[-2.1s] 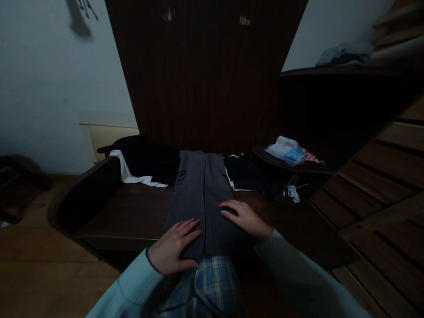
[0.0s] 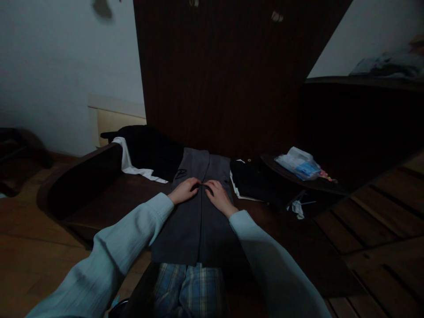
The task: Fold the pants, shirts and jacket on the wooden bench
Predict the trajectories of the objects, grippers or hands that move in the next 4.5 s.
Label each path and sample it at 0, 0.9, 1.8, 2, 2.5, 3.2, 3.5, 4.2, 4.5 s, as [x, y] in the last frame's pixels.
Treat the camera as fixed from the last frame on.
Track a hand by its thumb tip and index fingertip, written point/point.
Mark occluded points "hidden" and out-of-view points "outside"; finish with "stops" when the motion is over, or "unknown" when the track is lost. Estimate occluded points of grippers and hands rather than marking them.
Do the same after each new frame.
left hand: [196, 189]/[201, 187] [199, 191]/[201, 192] [198, 193]/[203, 186] [195, 192]/[204, 189] [197, 188]/[203, 188] [181, 174]/[178, 176] [179, 172]/[177, 174] stops
right hand: [206, 191]/[201, 185] [205, 193]/[202, 192] [209, 190]/[205, 188] [209, 187]/[206, 179] [200, 196]/[199, 184] [225, 186]/[227, 184] [228, 186]/[228, 184] [225, 180]/[225, 179] [226, 181]/[226, 177]

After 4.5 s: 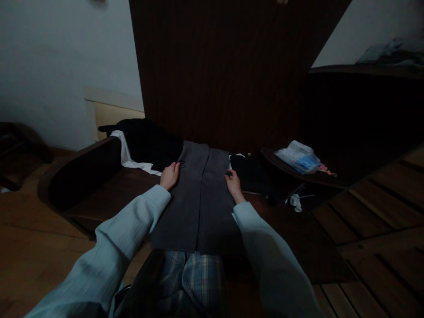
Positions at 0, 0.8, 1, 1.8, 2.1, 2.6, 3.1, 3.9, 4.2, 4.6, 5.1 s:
gray T-shirt with black lettering: [201, 197] [201, 197] [201, 197] [201, 196] [202, 199] [201, 198] [200, 197] [201, 215] [206, 197] [207, 198] [206, 241]
left hand: [179, 164]/[179, 170] [179, 164]/[178, 169] [179, 164]/[178, 169] [181, 167]/[178, 167] [178, 180]/[172, 169] [164, 227]/[167, 219] [154, 245]/[165, 228] [148, 248]/[159, 241] [179, 186]/[178, 188] [181, 199]/[179, 195] [155, 271]/[168, 248]
right hand: [226, 175]/[226, 171] [224, 176]/[229, 173] [227, 176]/[230, 171] [223, 182]/[225, 173] [226, 190]/[233, 182] [241, 229]/[237, 223] [240, 253]/[229, 234] [255, 260]/[243, 255] [236, 199]/[233, 198] [232, 205]/[232, 204] [276, 291]/[268, 276]

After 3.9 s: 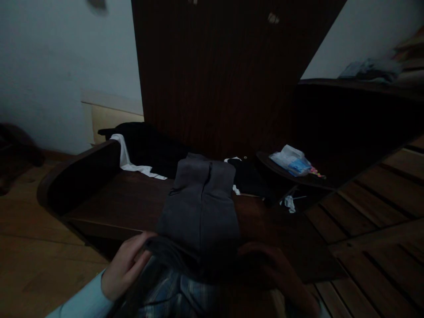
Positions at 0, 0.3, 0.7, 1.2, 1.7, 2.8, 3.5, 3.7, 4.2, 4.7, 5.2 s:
gray T-shirt with black lettering: [201, 216] [205, 199] [206, 200] [206, 240] [213, 223] [208, 212] [207, 219] [207, 216] [202, 232] [211, 258] [210, 190]
left hand: [149, 250]/[160, 243] [178, 189]/[178, 190] [180, 201]/[178, 197] [159, 270]/[170, 248] [182, 200]/[184, 191] [167, 241]/[163, 239] [168, 255]/[169, 254] [165, 253]/[165, 251] [154, 267]/[159, 273] [131, 291]/[137, 280] [187, 162]/[186, 157]
right hand: [252, 258]/[241, 254] [234, 201]/[230, 199] [229, 207]/[229, 205] [272, 286]/[264, 272] [262, 209]/[256, 202] [243, 241]/[246, 247] [248, 263]/[247, 263] [246, 265]/[240, 261] [240, 284]/[240, 279] [294, 306]/[282, 282] [241, 172]/[242, 173]

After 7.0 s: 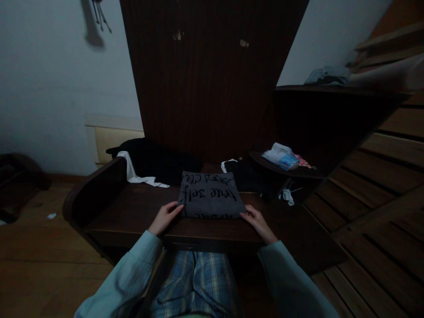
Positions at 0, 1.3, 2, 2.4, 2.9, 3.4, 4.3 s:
left hand: [185, 207]/[185, 206] [180, 202]/[181, 204] [181, 207]/[178, 201] [180, 211]/[182, 209] [181, 216]/[183, 215] [181, 212]/[178, 213] [178, 208]/[176, 209]

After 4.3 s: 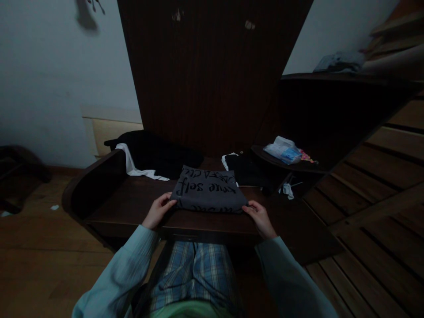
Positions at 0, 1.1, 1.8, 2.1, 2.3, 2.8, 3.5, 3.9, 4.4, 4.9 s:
gray T-shirt with black lettering: [209, 190] [209, 190] [209, 191] [210, 192] [210, 192] [209, 197] [212, 215] [215, 206] [207, 200] [207, 198]
left hand: [177, 200]/[176, 201] [177, 211]/[180, 207] [175, 206]/[166, 209] [177, 212]/[170, 206] [175, 206]/[173, 194] [177, 211]/[180, 206] [171, 232]/[185, 221] [171, 208]/[174, 203] [181, 177]/[178, 178] [179, 207]/[169, 187]
right hand: [242, 207]/[245, 207] [237, 214]/[236, 210] [241, 213]/[245, 214] [243, 213]/[248, 206] [246, 209]/[247, 197] [243, 212]/[237, 207] [251, 230]/[240, 220] [255, 206]/[250, 199] [236, 182]/[235, 184] [239, 211]/[239, 201]

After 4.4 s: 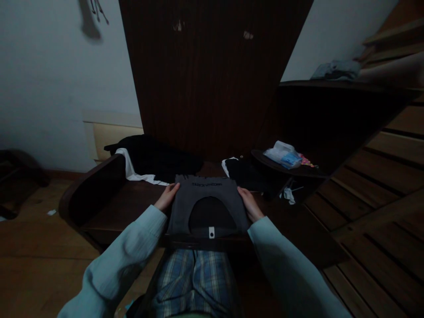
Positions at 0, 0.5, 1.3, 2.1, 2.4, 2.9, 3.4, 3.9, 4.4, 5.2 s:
left hand: [181, 182]/[178, 183] [179, 213]/[169, 193] [175, 218]/[172, 223] [179, 222]/[177, 229] [178, 221]/[171, 230] [180, 222]/[176, 227] [179, 221]/[174, 228] [179, 219]/[172, 227] [181, 222]/[176, 228] [182, 199]/[178, 204]
right hand: [237, 188]/[236, 189] [240, 217]/[240, 206] [237, 221]/[239, 226] [238, 223]/[243, 231] [239, 220]/[247, 228] [240, 218]/[245, 225] [242, 217]/[248, 224] [246, 214]/[246, 220] [245, 215]/[247, 218] [235, 197]/[235, 201]

